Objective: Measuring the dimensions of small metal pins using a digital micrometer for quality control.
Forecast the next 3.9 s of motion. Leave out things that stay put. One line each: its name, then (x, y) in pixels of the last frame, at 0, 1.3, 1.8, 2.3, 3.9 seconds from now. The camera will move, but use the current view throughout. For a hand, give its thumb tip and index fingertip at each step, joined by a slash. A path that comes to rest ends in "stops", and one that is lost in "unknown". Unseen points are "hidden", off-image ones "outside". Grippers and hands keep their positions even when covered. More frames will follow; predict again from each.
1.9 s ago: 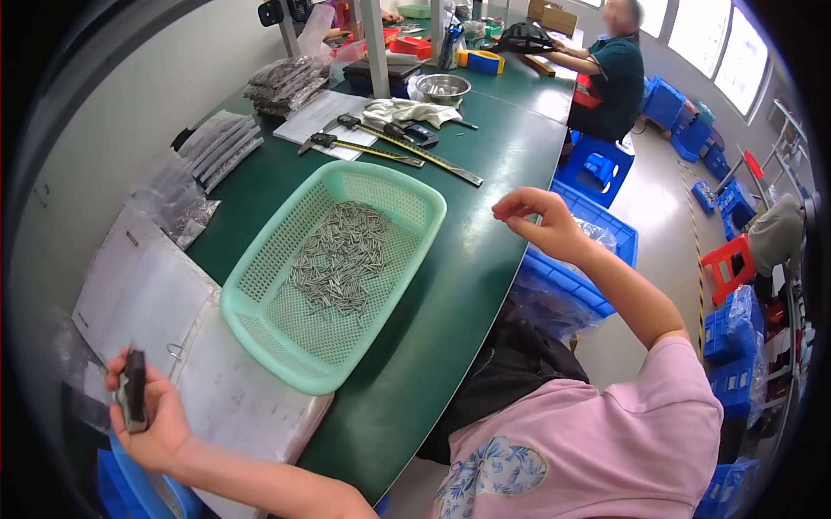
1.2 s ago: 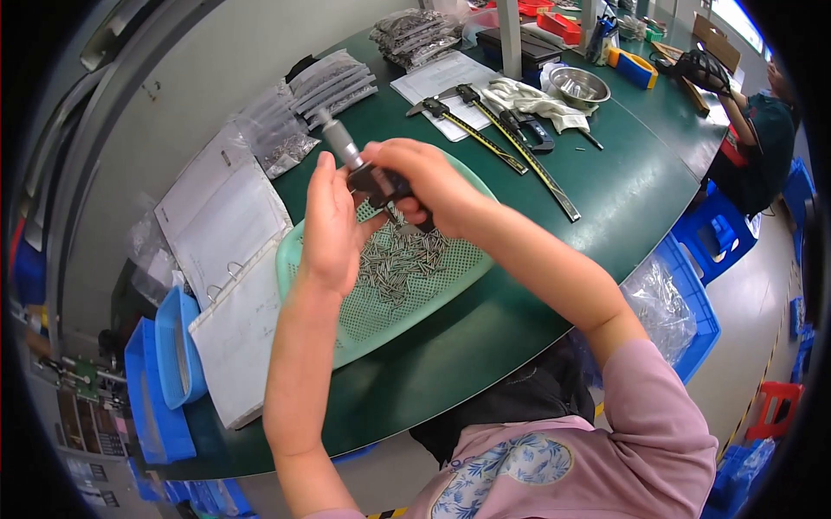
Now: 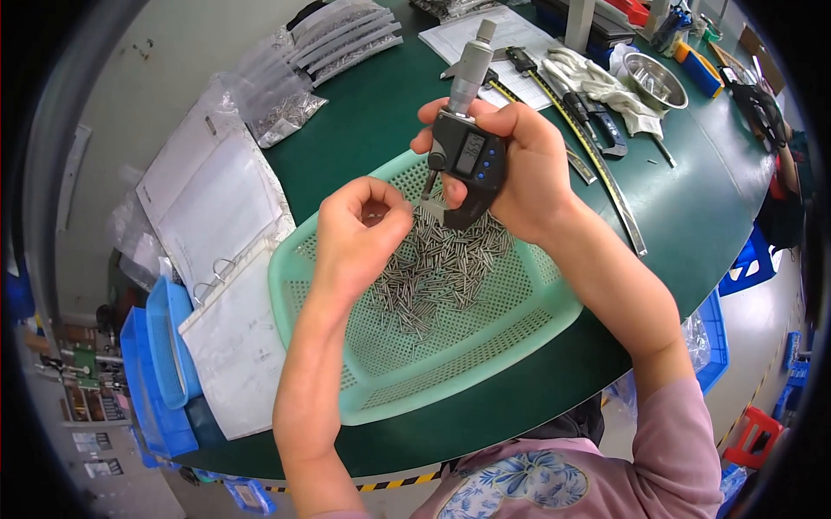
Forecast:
small metal pin: (410, 206) (426, 223) (427, 223) hidden hidden
left hand: (405, 213)/(399, 210) (417, 218)/(415, 220) (419, 220)/(418, 221) unknown
right hand: (488, 115)/(426, 112) (487, 79)/(428, 132) (481, 75)/(428, 137) (484, 75)/(422, 135) (500, 72)/(427, 127)

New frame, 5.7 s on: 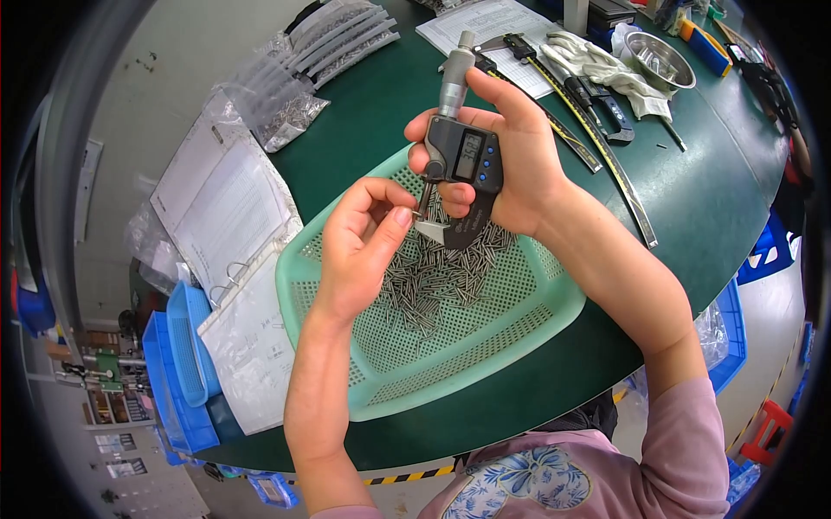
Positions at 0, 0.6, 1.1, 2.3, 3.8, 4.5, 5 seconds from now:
left hand: (407, 210)/(407, 201) (411, 212)/(407, 202) (410, 211)/(407, 204) (411, 213)/(404, 204) (439, 240)/(434, 226) (399, 203)/(395, 205) (404, 207)/(399, 208)

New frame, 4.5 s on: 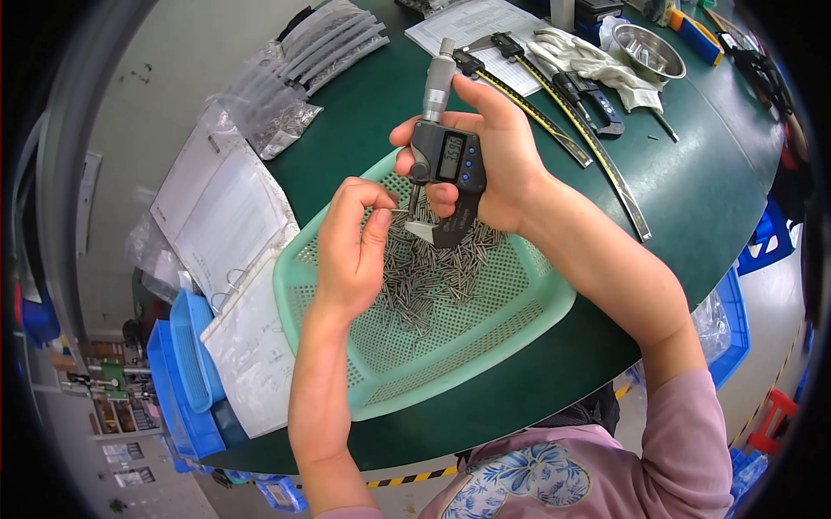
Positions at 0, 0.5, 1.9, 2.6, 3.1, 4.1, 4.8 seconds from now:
black and silver digital micrometer: (443, 153) (442, 153) (444, 152) (446, 147) (445, 151) (434, 173) (447, 179)
left hand: (388, 207)/(385, 209) (393, 210)/(389, 212) (398, 212)/(400, 208) (403, 229)/(403, 215) (429, 244)/(424, 229) (392, 213)/(384, 212) (392, 197)/(390, 198)
right hand: (460, 80)/(405, 141) (456, 79)/(404, 143) (454, 71)/(405, 138) (462, 73)/(406, 134) (458, 78)/(405, 139) (421, 126)/(399, 167) (413, 156)/(408, 163)

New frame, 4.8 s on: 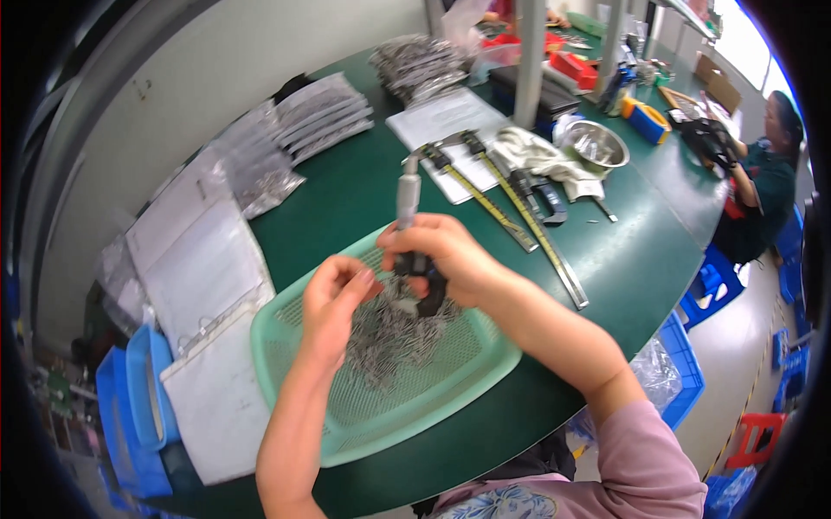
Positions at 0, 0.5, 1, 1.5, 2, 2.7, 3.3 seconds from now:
black and silver digital micrometer: (415, 259) (400, 293) (402, 289) (404, 284) (403, 283) (409, 264) (421, 238)
small metal pin: hidden hidden (349, 291) (350, 290) (351, 290) (353, 290) (381, 289)
left hand: (367, 272)/(365, 272) (337, 261)/(353, 258) (323, 256)/(336, 263) (322, 254)/(335, 266) (324, 254)/(335, 271) (331, 261)/(340, 266) (366, 285)/(370, 284)
right hand: (391, 238)/(384, 244) (384, 274)/(347, 278) (385, 263)/(346, 265) (392, 260)/(351, 267) (389, 259)/(362, 275) (401, 221)/(359, 255) (443, 175)/(391, 221)

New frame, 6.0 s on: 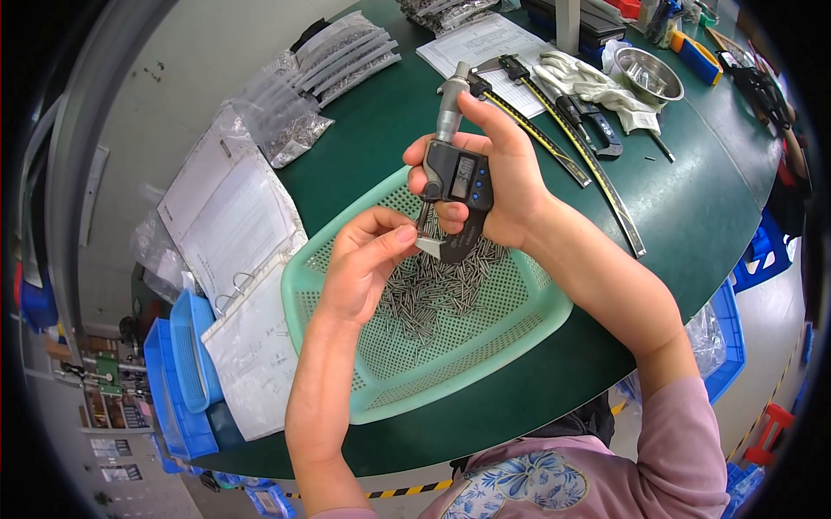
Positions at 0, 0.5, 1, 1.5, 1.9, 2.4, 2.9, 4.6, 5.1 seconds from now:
left hand: (403, 227)/(406, 227) (402, 225)/(407, 225) (405, 228)/(409, 225) (393, 226)/(392, 222) (456, 255)/(463, 236) (450, 247)/(448, 229) (439, 242)/(434, 231) (410, 237)/(407, 223) (420, 233)/(415, 221)

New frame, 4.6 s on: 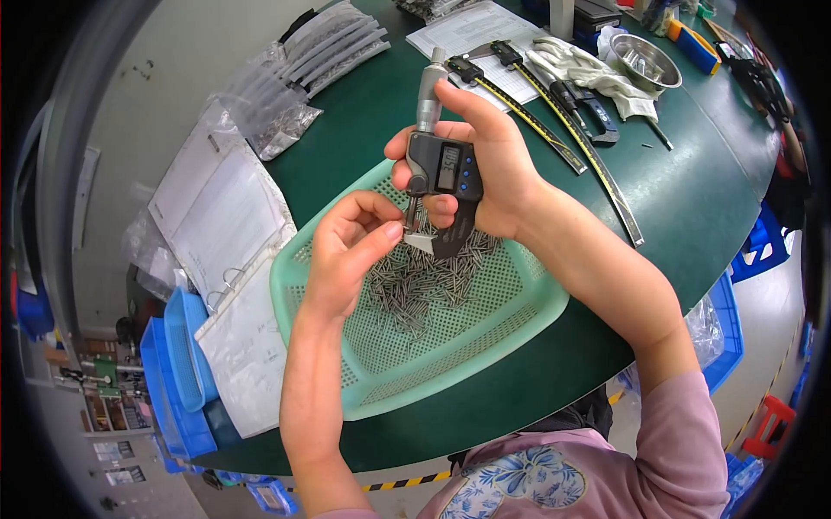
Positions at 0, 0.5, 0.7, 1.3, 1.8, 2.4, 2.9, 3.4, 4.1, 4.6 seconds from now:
black and silver digital micrometer: (440, 165) (453, 160) (434, 159) (508, 114) (518, 105) (505, 124) (507, 121) (506, 120) (516, 115) (528, 110)
small metal pin: (406, 230) (421, 226) hidden hidden hidden (460, 168) (458, 172) (457, 173) (460, 169) (466, 163)
left hand: (398, 228)/(395, 213) (409, 223)/(404, 210) (402, 225)/(398, 211) (439, 166)/(436, 165) (457, 165)/(454, 161) (455, 177)/(453, 173) (448, 182)/(449, 176) (445, 183)/(447, 177) (444, 181)/(449, 174) (451, 171)/(458, 166)
right hand: (444, 83)/(397, 155) (456, 81)/(407, 150) (443, 76)/(397, 147) (506, 58)/(465, 89) (513, 57)/(472, 80) (500, 67)/(454, 97) (501, 67)/(456, 97) (503, 65)/(458, 95) (507, 63)/(465, 89) (523, 58)/(482, 76)

